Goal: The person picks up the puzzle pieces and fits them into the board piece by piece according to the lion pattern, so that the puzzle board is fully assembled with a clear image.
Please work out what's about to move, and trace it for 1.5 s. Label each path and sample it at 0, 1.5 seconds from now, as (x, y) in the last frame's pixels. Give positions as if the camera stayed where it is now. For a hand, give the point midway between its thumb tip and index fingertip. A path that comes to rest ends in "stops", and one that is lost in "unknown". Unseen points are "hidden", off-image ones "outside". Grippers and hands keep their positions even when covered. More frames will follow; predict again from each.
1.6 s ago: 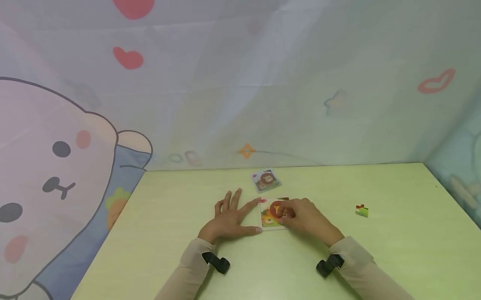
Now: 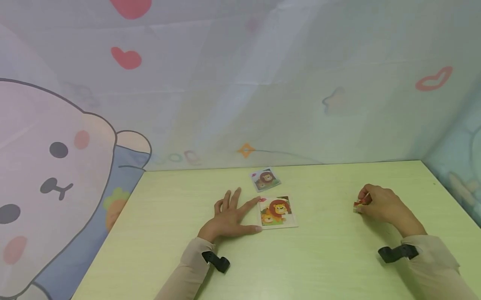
green and red corner puzzle piece: (358, 206) (289, 216)
right hand: (350, 201) (281, 210)

